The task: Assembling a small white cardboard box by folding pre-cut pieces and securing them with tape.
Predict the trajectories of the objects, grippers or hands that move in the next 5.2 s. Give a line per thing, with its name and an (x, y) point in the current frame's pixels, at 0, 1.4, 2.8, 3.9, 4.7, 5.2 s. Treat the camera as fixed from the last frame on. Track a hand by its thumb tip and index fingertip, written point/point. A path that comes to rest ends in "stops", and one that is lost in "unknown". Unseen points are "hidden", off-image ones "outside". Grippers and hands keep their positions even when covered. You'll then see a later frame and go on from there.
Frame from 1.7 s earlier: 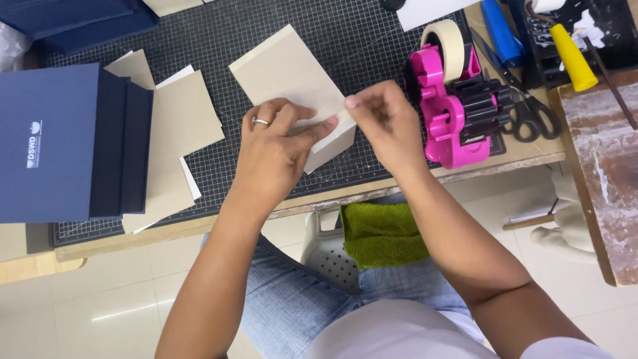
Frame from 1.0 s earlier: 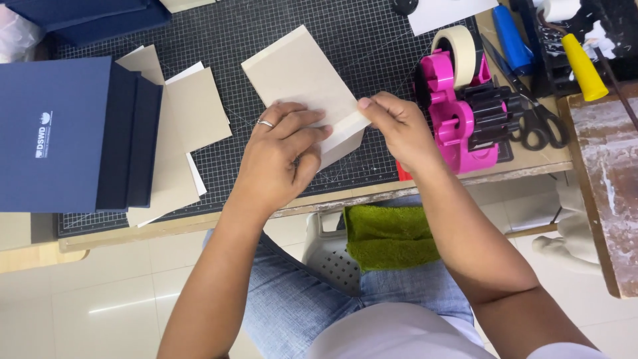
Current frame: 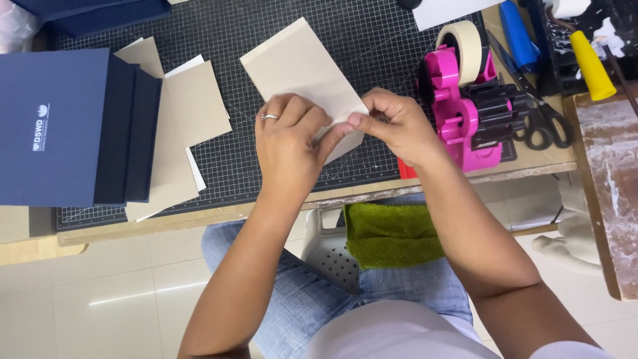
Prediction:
left hand: (347, 124)/(327, 126) (357, 144)/(330, 124) (337, 143)/(325, 126) (343, 152)/(327, 129) (326, 143)/(325, 130) (297, 134)/(316, 119)
right hand: (349, 119)/(354, 124) (356, 118)/(356, 119) (376, 118)/(376, 103) (363, 130)/(357, 100) (364, 128)/(358, 113) (347, 141)/(347, 121)

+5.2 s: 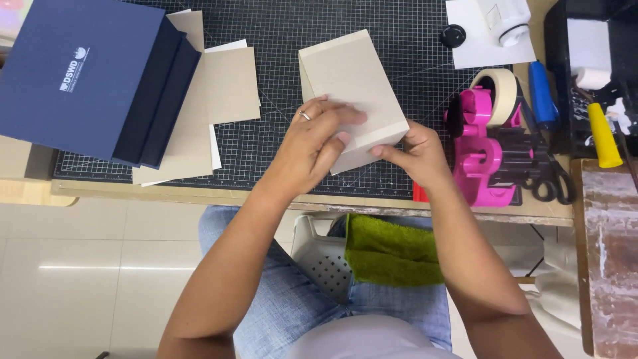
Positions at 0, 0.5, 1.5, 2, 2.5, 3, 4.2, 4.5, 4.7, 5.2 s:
small piece of masking tape: hidden hidden (508, 171) (514, 171) (372, 159) (355, 147) (355, 150) (354, 149) (359, 152) hidden
red plastic scraper: (420, 190) (420, 190) (420, 190) (420, 190) (420, 190) (420, 190) (420, 190) (420, 190) (420, 190) (423, 168)
left hand: (342, 134)/(361, 124) (349, 141)/(363, 121) (353, 143)/(354, 142) (356, 141)/(357, 139) (352, 139)/(356, 137) (338, 134)/(354, 136) (360, 134)/(361, 128) (356, 126)/(362, 126) (370, 141)/(364, 130) (374, 144)/(367, 131)
right hand: (373, 153)/(377, 135) (403, 153)/(421, 132) (525, 120)/(523, 128) (522, 176)/(533, 172) (389, 188)/(377, 166) (370, 175)/(357, 152) (366, 176)/(355, 154) (362, 180)/(355, 154) (359, 184)/(355, 155) (416, 171)/(429, 150)

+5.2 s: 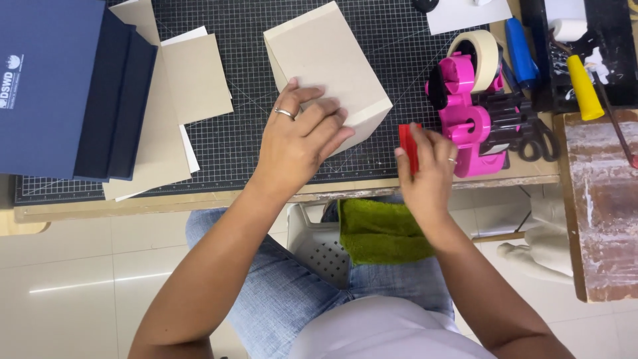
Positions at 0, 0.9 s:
red plastic scraper: (408, 146) (419, 122)
left hand: (355, 129)/(345, 117) (357, 132)/(329, 76)
right hand: (401, 150)/(412, 126) (409, 137)/(434, 96)

